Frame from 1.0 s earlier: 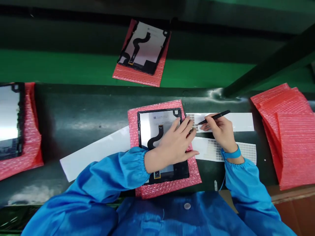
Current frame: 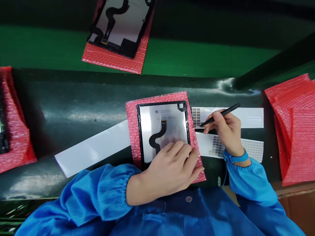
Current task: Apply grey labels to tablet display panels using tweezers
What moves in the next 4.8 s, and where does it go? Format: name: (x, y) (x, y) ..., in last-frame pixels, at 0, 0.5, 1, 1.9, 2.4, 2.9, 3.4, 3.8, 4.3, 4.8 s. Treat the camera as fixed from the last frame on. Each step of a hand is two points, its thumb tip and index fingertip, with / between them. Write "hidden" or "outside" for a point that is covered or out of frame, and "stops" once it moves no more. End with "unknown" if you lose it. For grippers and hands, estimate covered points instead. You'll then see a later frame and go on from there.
black tweezers: (220, 114) (205, 117) (206, 116) (251, 131) (233, 150) (233, 149) (197, 128) (152, 119) (156, 117) (157, 117)
left hand: (201, 165)/(195, 146) (190, 156)/(188, 137) (190, 154)/(188, 137) (191, 150)/(187, 129) (207, 185)/(206, 156) (204, 185)/(206, 155) (187, 188)/(176, 149) (177, 175)/(167, 138) (175, 174)/(167, 139) (171, 176)/(165, 145)
right hand: (214, 112)/(210, 118) (199, 115)/(197, 121) (198, 116)/(197, 121) (238, 127)/(233, 128) (221, 150)/(218, 150) (222, 148)/(219, 149) (184, 129)/(186, 131) (136, 120)/(148, 124) (141, 118)/(150, 123) (143, 118)/(150, 122)

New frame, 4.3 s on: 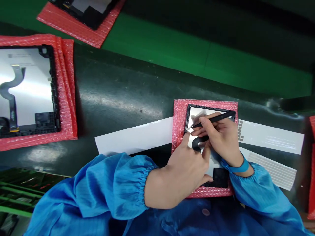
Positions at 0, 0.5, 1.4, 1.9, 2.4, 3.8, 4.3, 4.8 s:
black tweezers: (213, 119) (212, 119) (252, 135) outside hidden (237, 155) (303, 149) (269, 132)
tablet display panel: (208, 146) (208, 146) (210, 143) (207, 101) (203, 23) stops
pink bubble wrap bag: (205, 148) (205, 148) (209, 148) (202, 105) (192, 34) stops
tablet display panel: outside outside outside outside outside (305, 57) hidden hidden
pink bubble wrap bag: hidden hidden outside outside hidden (204, 151) (195, 146) (195, 146)
left hand: (210, 179)/(204, 142) (206, 181)/(200, 147) (199, 122)/(189, 116) unknown
right hand: (199, 117)/(198, 123) (199, 116)/(197, 122) (249, 129)/(239, 131) outside unknown

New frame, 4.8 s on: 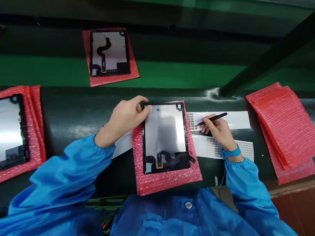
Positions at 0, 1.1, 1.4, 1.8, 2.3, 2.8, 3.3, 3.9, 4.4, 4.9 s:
black tweezers: (213, 119) (201, 116) (201, 116) (205, 114) (229, 149) (225, 151) (228, 148) (161, 117) (158, 114) (158, 113)
right hand: (204, 119)/(202, 122) (193, 114)/(192, 121) (193, 114)/(192, 121) (199, 110)/(196, 119) (219, 145)/(218, 149) (212, 150)/(213, 154) (219, 145)/(217, 151) (151, 115)/(156, 122) (146, 114)/(152, 120) (147, 115)/(152, 120)

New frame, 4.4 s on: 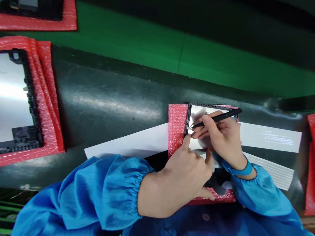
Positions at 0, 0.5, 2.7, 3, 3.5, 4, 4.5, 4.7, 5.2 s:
black tweezers: (216, 119) (215, 117) (266, 135) (265, 135) (270, 135) (267, 136) (261, 138) stops
tablet display panel: (211, 146) (211, 146) hidden (215, 49) stops
pink bubble wrap bag: (203, 152) (203, 152) hidden (210, 58) stops
right hand: (202, 116)/(200, 123) (201, 117)/(198, 122) (256, 133)/(248, 136) (255, 133)/(247, 136) (262, 133)/(250, 135) (262, 133)/(250, 137) (254, 137)/(243, 141) stops

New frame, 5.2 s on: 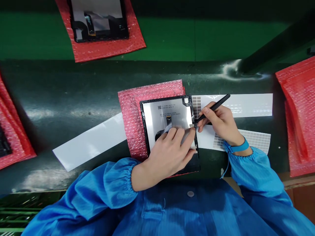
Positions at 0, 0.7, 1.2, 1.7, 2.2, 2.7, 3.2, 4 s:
black tweezers: (213, 108) (213, 108) (213, 108) (245, 107) (245, 125) (243, 124) (231, 119) (161, 116)
left hand: (192, 147)/(192, 130) (193, 148)/(192, 130) (192, 147)/(192, 128) (192, 148)/(193, 127) (216, 160)/(213, 135) (214, 164)/(210, 136) (202, 178)/(189, 156) (181, 171)/(172, 137)
right hand: (202, 108)/(201, 116) (202, 108)/(201, 116) (202, 108)/(201, 116) (234, 104)/(225, 113) (231, 124)/(228, 127) (230, 123)/(226, 126) (218, 115)/(215, 121) (146, 118)/(154, 123)

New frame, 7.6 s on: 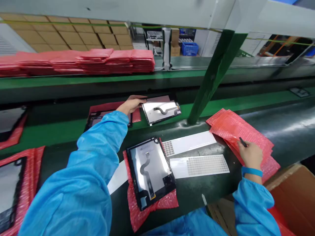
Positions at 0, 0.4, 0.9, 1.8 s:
black tweezers: (243, 142) (181, 175) (154, 183) (180, 134)
tablet display panel: (160, 109) (135, 115) (117, 159) (149, 171)
pink bubble wrap bag: (241, 134) (180, 167) (153, 185) (154, 178)
left hand: (147, 96)/(147, 97) (113, 104)/(113, 103) (105, 126)/(102, 126) (158, 143)/(157, 137)
right hand: (234, 137)/(235, 143) (175, 178)/(178, 175) (144, 188)/(148, 189) (174, 136)/(177, 138)

